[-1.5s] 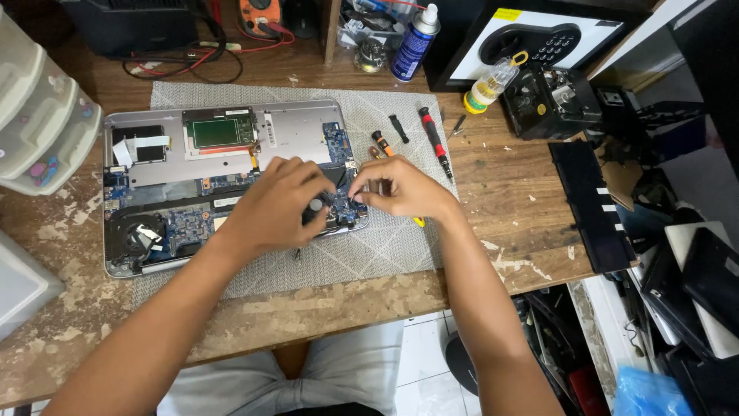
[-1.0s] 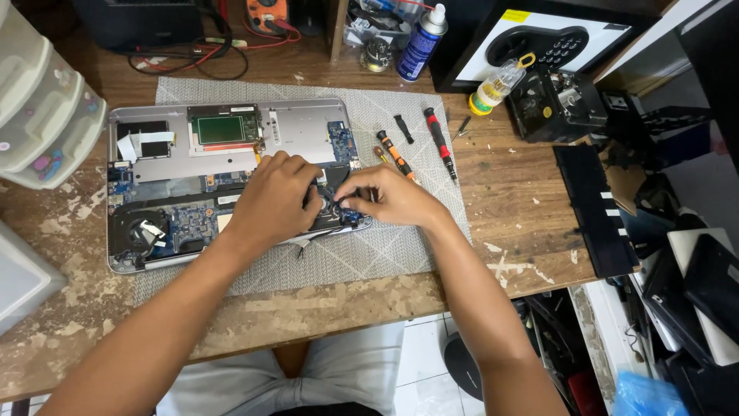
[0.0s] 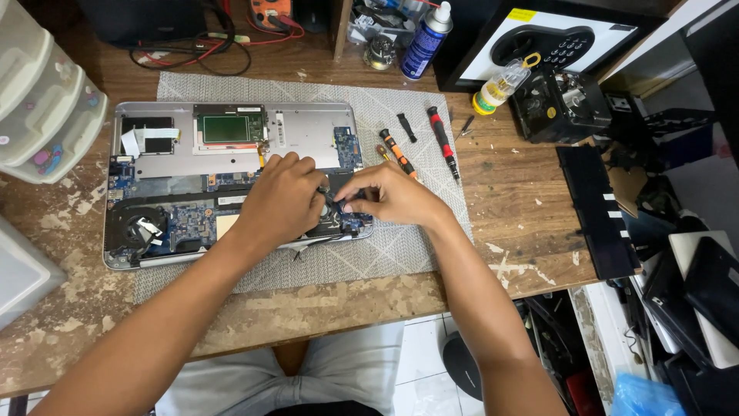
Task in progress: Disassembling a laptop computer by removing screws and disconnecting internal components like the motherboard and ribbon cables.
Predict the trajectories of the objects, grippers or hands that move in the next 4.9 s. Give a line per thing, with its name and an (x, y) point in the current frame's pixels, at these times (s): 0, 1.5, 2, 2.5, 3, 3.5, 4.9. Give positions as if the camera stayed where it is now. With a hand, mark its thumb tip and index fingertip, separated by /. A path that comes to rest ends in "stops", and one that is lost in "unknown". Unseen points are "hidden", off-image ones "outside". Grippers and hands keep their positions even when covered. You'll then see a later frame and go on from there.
orange and black screwdriver: (397, 153) (397, 153) (404, 151) (407, 118) (370, 114) (339, 98) (325, 108)
left hand: (311, 194)/(321, 186) (324, 192)/(334, 174) (319, 192)/(329, 172) (281, 162)/(292, 145) (307, 160)/(316, 157) (243, 145)/(258, 138) (300, 163)/(300, 149)
right hand: (344, 209)/(332, 200) (403, 155)/(405, 142) (402, 167)/(403, 158) (402, 133)/(412, 123) (373, 141)/(382, 125) (360, 139)/(388, 105) (355, 123)/(383, 94)

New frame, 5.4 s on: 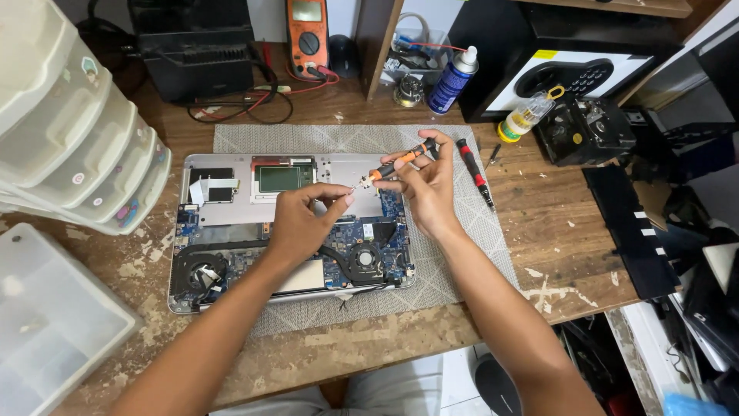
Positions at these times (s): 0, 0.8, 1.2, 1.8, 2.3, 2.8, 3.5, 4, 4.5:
orange and black screwdriver: (398, 163) (398, 165) (398, 166) (397, 166) (400, 165) (454, 158) (448, 170) (436, 176) (426, 181)
tiny screw: (353, 190) (351, 193) (353, 192) (353, 194) (357, 194) (420, 192) (419, 200) hidden hidden
left hand: (349, 202)/(351, 194) (349, 204)/(349, 197) (352, 203)/(351, 193) (351, 202)/(350, 193) (361, 212)/(354, 188) (377, 255)/(384, 223) (383, 266)/(383, 228) (389, 263)/(405, 255) (388, 266)/(396, 256)
right hand: (401, 163)/(424, 133) (396, 167)/(422, 134) (396, 169)/(421, 134) (394, 170)/(419, 135) (395, 172)/(425, 129) (449, 163)/(484, 127) (442, 179)/(474, 145) (427, 187)/(453, 154) (418, 189)/(438, 159)

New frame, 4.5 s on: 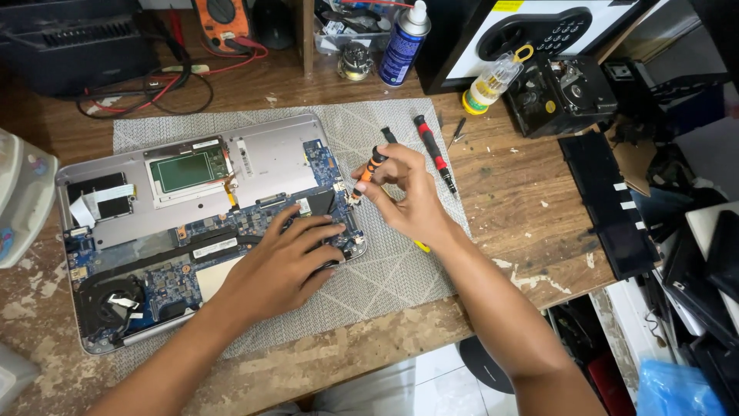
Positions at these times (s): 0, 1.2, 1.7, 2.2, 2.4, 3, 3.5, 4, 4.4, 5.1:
orange and black screwdriver: (366, 174) (363, 182) (361, 180) (361, 179) (361, 183) (356, 186) (360, 182) (359, 179) (413, 141) (414, 176)
red and black screwdriver: (435, 153) (435, 153) (435, 153) (435, 153) (435, 153) (435, 153) (435, 153) (435, 153) (435, 153) (447, 141)
left hand: (332, 274)/(341, 261) (330, 273)/(337, 261) (329, 274)/(338, 260) (329, 273)/(337, 261) (329, 273)/(337, 261) (331, 274)/(335, 261) (330, 274)/(335, 261) (331, 274)/(336, 258) (330, 274)/(333, 258) (333, 275)/(354, 235)
right hand: (359, 184)/(377, 147) (360, 198)/(373, 168) (350, 193)/(368, 164) (355, 199)/(368, 164) (354, 201)/(371, 167) (349, 202)/(360, 169) (352, 200)/(367, 161) (348, 199)/(366, 162) (407, 157)/(422, 104) (436, 159)/(438, 139)

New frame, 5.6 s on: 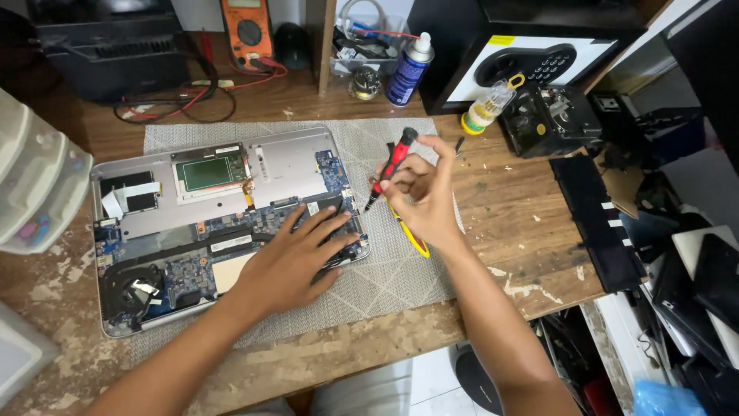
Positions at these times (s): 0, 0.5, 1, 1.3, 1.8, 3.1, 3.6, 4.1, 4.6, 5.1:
red and black screwdriver: (393, 164) (375, 166) (361, 175) (338, 195) (348, 234) (305, 261) (349, 220) (348, 220) (352, 237) (367, 264)
left hand: (341, 273)/(355, 242) (341, 272)/(354, 241) (339, 272)/(353, 241) (338, 272)/(351, 242) (365, 205)/(369, 165) (387, 185)/(386, 163) (323, 213)/(308, 190) (327, 218)/(318, 202) (335, 238)/(326, 219) (336, 233)/(328, 218)
right hand: (383, 185)/(418, 138) (376, 189)/(400, 140) (375, 190)/(399, 142) (370, 191)/(391, 143) (361, 200)/(376, 157) (360, 195)/(383, 148) (370, 188)/(402, 139) (372, 190)/(410, 140) (370, 196)/(407, 145) (380, 212)/(424, 167)

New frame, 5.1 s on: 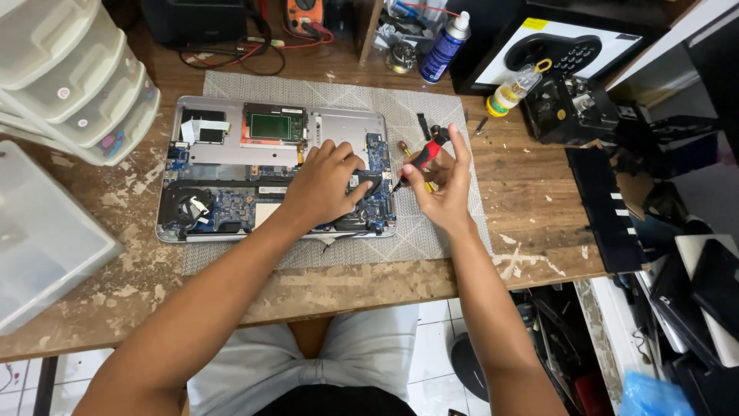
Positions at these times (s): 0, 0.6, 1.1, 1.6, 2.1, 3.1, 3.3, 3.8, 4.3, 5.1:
red and black screwdriver: (423, 156) (420, 160) (424, 160) (421, 161) (414, 163) (419, 116) (404, 102) (414, 109) (405, 123) (387, 130)
left hand: (365, 185)/(359, 172) (365, 186)/(360, 172) (365, 186)/(360, 170) (364, 185)/(360, 171) (365, 186)/(358, 170) (365, 184)/(360, 171) (364, 182)/(360, 169) (362, 183)/(361, 169) (315, 142)/(318, 139) (304, 133)/(304, 131)
right hand: (409, 168)/(456, 125) (407, 169)/(444, 129) (413, 167)/(453, 131) (411, 170)/(448, 133) (404, 181)/(434, 137) (401, 136)/(447, 76) (390, 117)/(436, 64) (396, 121)/(429, 88) (401, 128)/(424, 108) (379, 134)/(399, 120)

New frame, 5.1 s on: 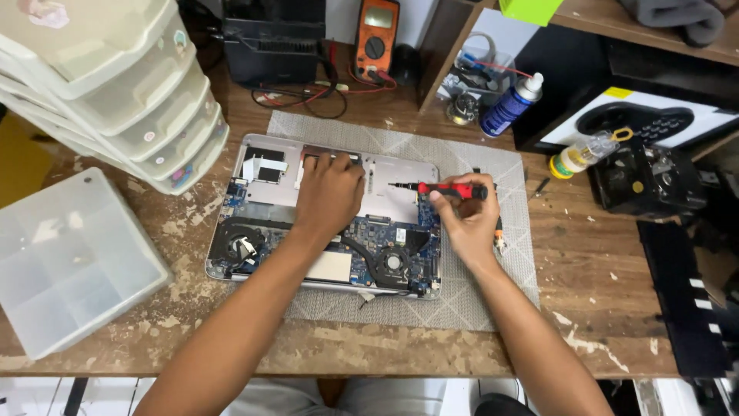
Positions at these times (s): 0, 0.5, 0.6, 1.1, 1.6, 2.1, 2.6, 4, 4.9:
red and black screwdriver: (445, 190) (454, 187) (451, 188) (444, 189) (456, 187) (456, 188) (455, 188) (457, 190) (462, 193)
tiny screw: hidden hidden hidden (374, 180) (386, 189) (390, 193) (390, 193) (391, 193) (396, 208)
left hand: (358, 181)/(359, 179) (362, 185)/(362, 184) (364, 188)/(364, 187) (372, 181)/(373, 180) (384, 192)/(388, 174) (387, 199)/(388, 174) (389, 208)/(387, 173) (389, 200)/(392, 189) (394, 215)/(398, 203)
right hand: (436, 192)/(459, 182) (444, 190)/(469, 179) (445, 191)/(469, 179) (438, 196)/(461, 181) (457, 187)/(473, 176) (456, 188)/(473, 177) (454, 190)/(472, 178) (456, 193)/(476, 179) (455, 201)/(478, 176)

